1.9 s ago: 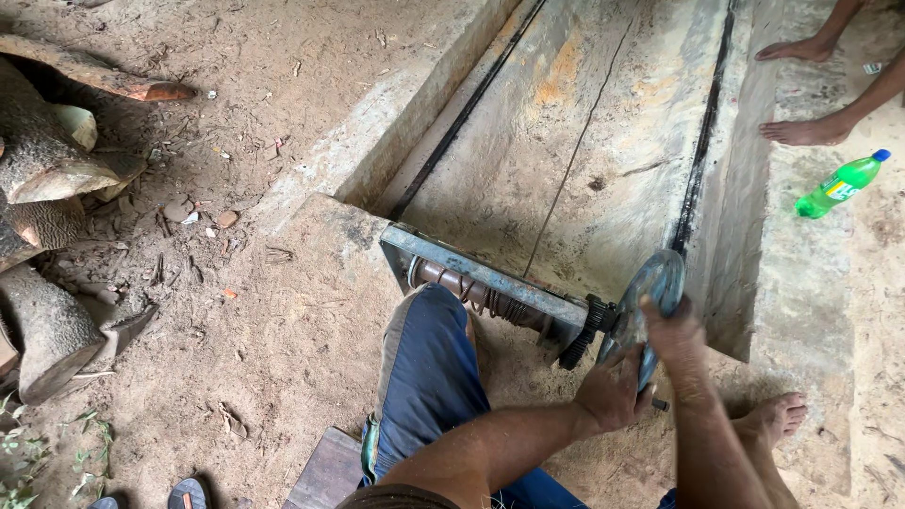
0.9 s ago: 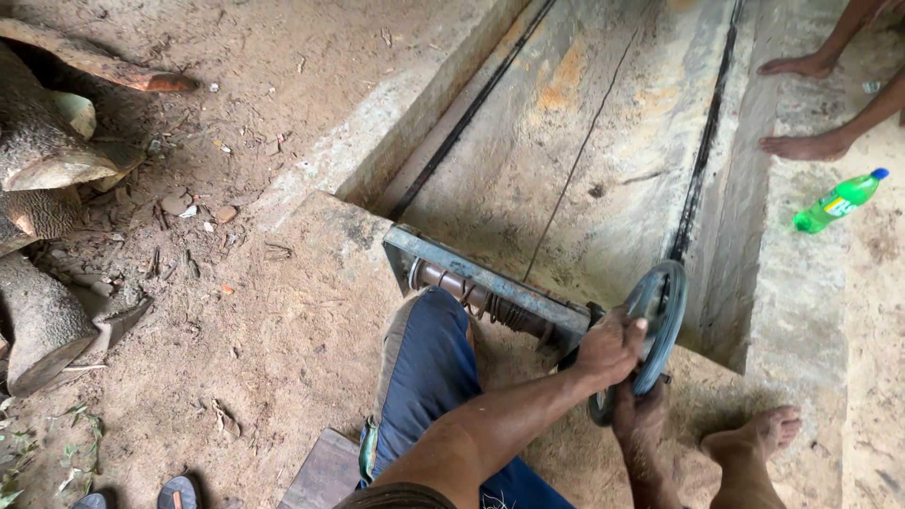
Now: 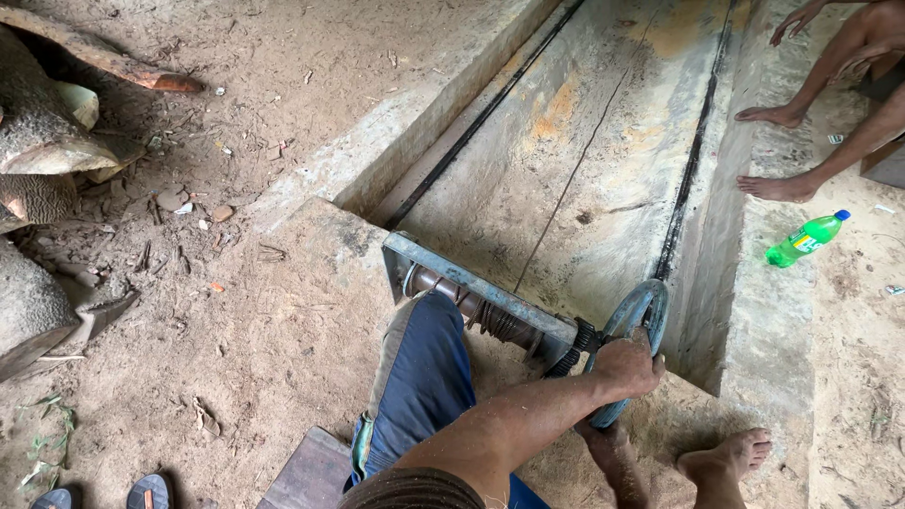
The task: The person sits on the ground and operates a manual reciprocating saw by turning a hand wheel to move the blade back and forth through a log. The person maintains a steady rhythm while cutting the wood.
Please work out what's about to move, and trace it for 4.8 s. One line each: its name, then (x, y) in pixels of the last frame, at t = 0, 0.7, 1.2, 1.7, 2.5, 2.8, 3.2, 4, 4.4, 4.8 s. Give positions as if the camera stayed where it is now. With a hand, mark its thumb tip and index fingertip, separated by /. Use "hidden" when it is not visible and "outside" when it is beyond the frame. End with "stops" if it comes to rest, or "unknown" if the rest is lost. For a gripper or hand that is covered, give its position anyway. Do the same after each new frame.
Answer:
blue metal hand wheel: (629, 346) (630, 346) (629, 349) (615, 360) (619, 353) (620, 357) (616, 364) (620, 354) (620, 345) (616, 340)
left hand: (660, 362)/(636, 331) (649, 396)/(635, 354) (636, 414)/(627, 375) (561, 438)/(578, 409) (653, 328)/(624, 322) (648, 342)/(629, 312) (642, 365)/(622, 325) (640, 381)/(624, 336) (640, 396)/(635, 370) (618, 416)/(620, 385)
right hand: (615, 419)/(614, 415) (662, 324)/(691, 319) (633, 351)/(636, 348) (597, 383)/(614, 382) (589, 396)/(601, 397) (582, 404)/(591, 399) (563, 420)/(569, 414) (660, 358)/(653, 362) (616, 339)/(633, 335) (605, 359)/(623, 357)

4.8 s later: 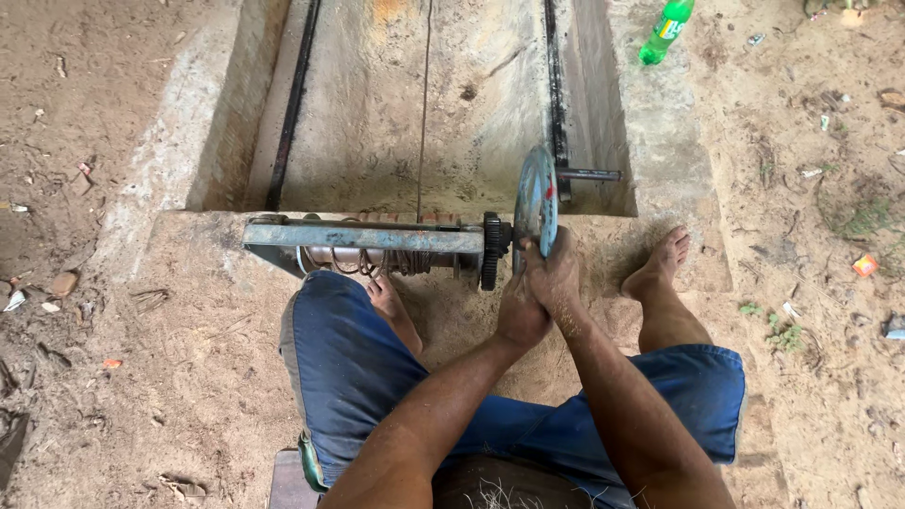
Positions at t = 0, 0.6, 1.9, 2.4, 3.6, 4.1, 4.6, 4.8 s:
blue metal hand wheel: (534, 219) (537, 220) (540, 229) (542, 225) (548, 238) (545, 221) (552, 221) (550, 230)
left hand: (564, 290)/(555, 261) (547, 311)/(537, 263) (573, 196)/(546, 198) (575, 194)/(548, 178) (572, 310)/(554, 261) (550, 286)/(545, 265) (532, 217)/(519, 206) (556, 179)/(529, 168)
right hand: (532, 243)/(548, 232) (531, 258)/(541, 245) (537, 267)/(547, 259) (527, 286)/(541, 270) (551, 211)/(569, 205) (540, 235)/(552, 227) (542, 275)/(548, 274) (532, 293)/(538, 289)

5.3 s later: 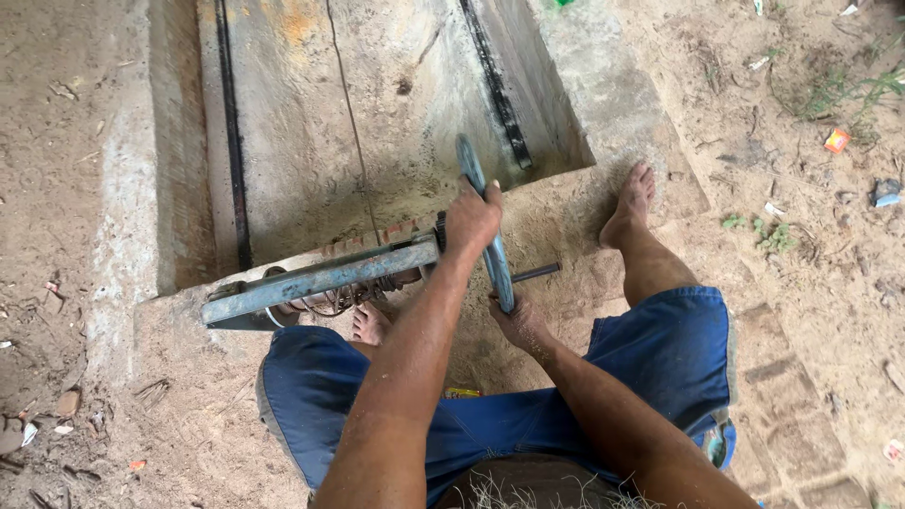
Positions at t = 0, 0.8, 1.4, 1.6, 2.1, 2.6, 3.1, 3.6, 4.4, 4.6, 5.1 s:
blue metal hand wheel: (485, 226) (483, 215) (480, 217) (471, 212) (478, 210) (478, 212) (476, 212) (479, 212) (477, 213) (482, 210) (489, 218)
left hand: (489, 187)/(473, 189) (512, 236)/(478, 215) (517, 281)/(485, 253) (513, 301)/(488, 277) (487, 297)/(488, 292) (475, 262)/(474, 255) (482, 282)/(480, 277) (479, 275)/(480, 272) (475, 272)/(475, 271) (474, 268)/(475, 266) (474, 197)/(468, 199)
right hand: (489, 304)/(491, 297) (506, 189)/(505, 198) (469, 226)/(479, 195) (472, 247)/(480, 210) (480, 268)/(492, 235) (485, 275)/(484, 250) (483, 281)/(482, 258) (483, 277)/(481, 260) (483, 275)/(496, 256) (488, 277)/(490, 250) (497, 290)/(493, 271)

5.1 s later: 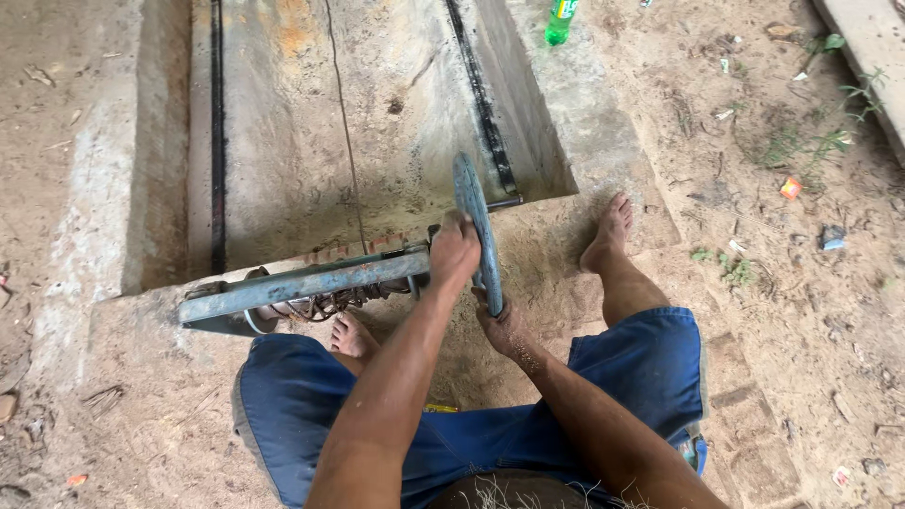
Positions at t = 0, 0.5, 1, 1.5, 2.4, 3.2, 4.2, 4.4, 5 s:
blue metal hand wheel: (478, 238) (478, 235) (482, 238) (474, 222) (477, 232) (468, 217) (476, 233) stops
left hand: (468, 215)/(460, 217) (491, 181)/(470, 198) (500, 211)/(469, 203) (495, 222)/(473, 219) (512, 234)/(481, 220) (514, 251)/(498, 246) (480, 175)/(466, 189) (506, 178)/(494, 214) (500, 242)/(461, 211)
right hand: (481, 309)/(477, 290) (482, 313)/(480, 285) (481, 319)/(485, 303) (483, 290)/(488, 278) (469, 197)/(480, 187) (467, 201)/(484, 179) (480, 273)/(491, 245) (476, 289)/(492, 260) (550, 232)/(519, 242)

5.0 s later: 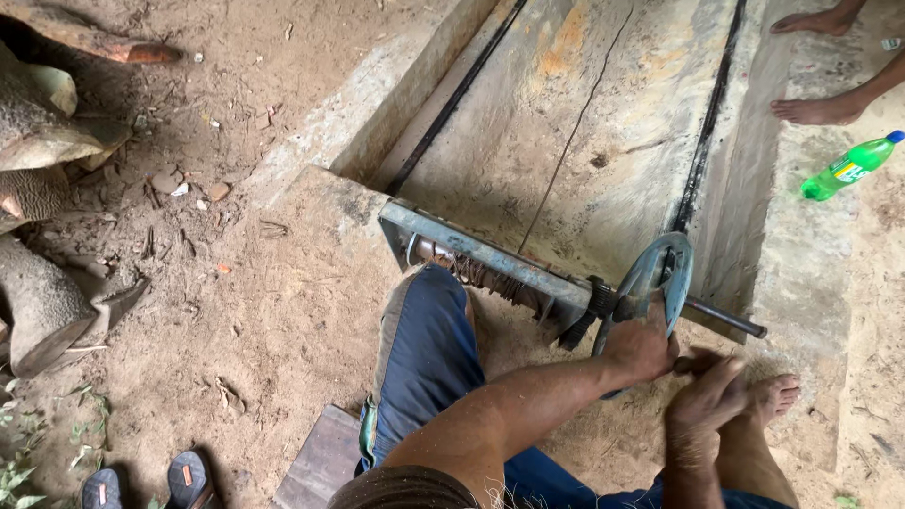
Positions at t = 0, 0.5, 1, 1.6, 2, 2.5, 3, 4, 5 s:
left hand: (670, 340)/(648, 291) (639, 390)/(625, 346) (603, 365)/(597, 359) (713, 279)/(675, 286) (692, 295)/(663, 277) (680, 334)/(658, 295) (642, 397)/(629, 354) (636, 305)/(636, 300) (672, 351)/(655, 324)
right hand: (744, 363)/(693, 352) (656, 284)/(663, 277) (636, 326)/(649, 324) (615, 362)/(639, 343) (595, 372)/(624, 351) (587, 394)/(593, 372) (706, 283)/(697, 286) (644, 319)/(661, 313) (595, 371)/(601, 357)

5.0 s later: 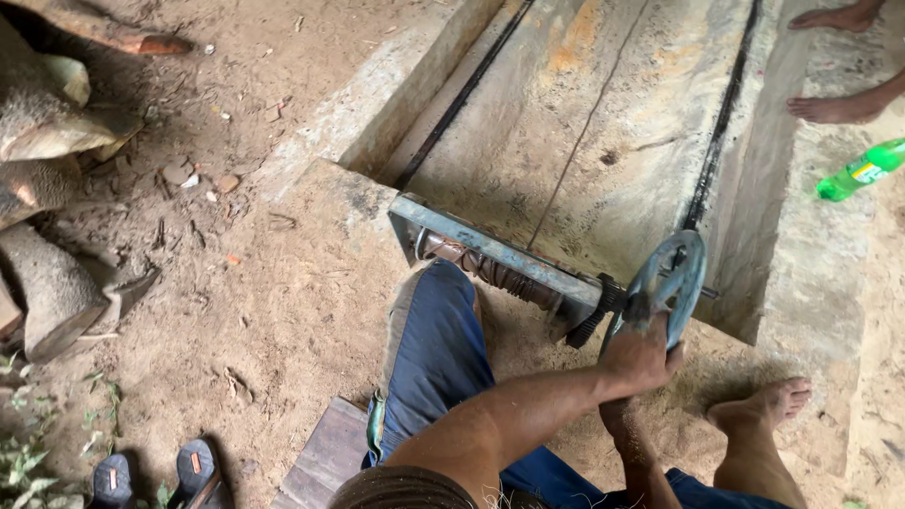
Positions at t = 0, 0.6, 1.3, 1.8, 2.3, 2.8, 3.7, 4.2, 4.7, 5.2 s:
blue metal hand wheel: (656, 305) (648, 298) (646, 302) (653, 307) (651, 306) (657, 312) (660, 306) (659, 309) (648, 303) (637, 307)
left hand: (682, 347)/(665, 320) (667, 364)/(651, 319) (639, 388)/(633, 361) (618, 403)/(620, 374) (631, 311)/(636, 302) (721, 260)/(680, 245) (706, 306)/(684, 290) (696, 331)/(676, 293) (659, 375)/(641, 328) (639, 381)/(629, 341)
right hand: (603, 365)/(609, 352) (741, 314)/(744, 316) (658, 295)/(670, 293) (657, 310)/(673, 300) (660, 311)/(674, 301) (651, 328)/(670, 324) (621, 360)/(641, 345) (639, 376)/(638, 375) (702, 293)/(698, 312) (654, 294)/(677, 286)

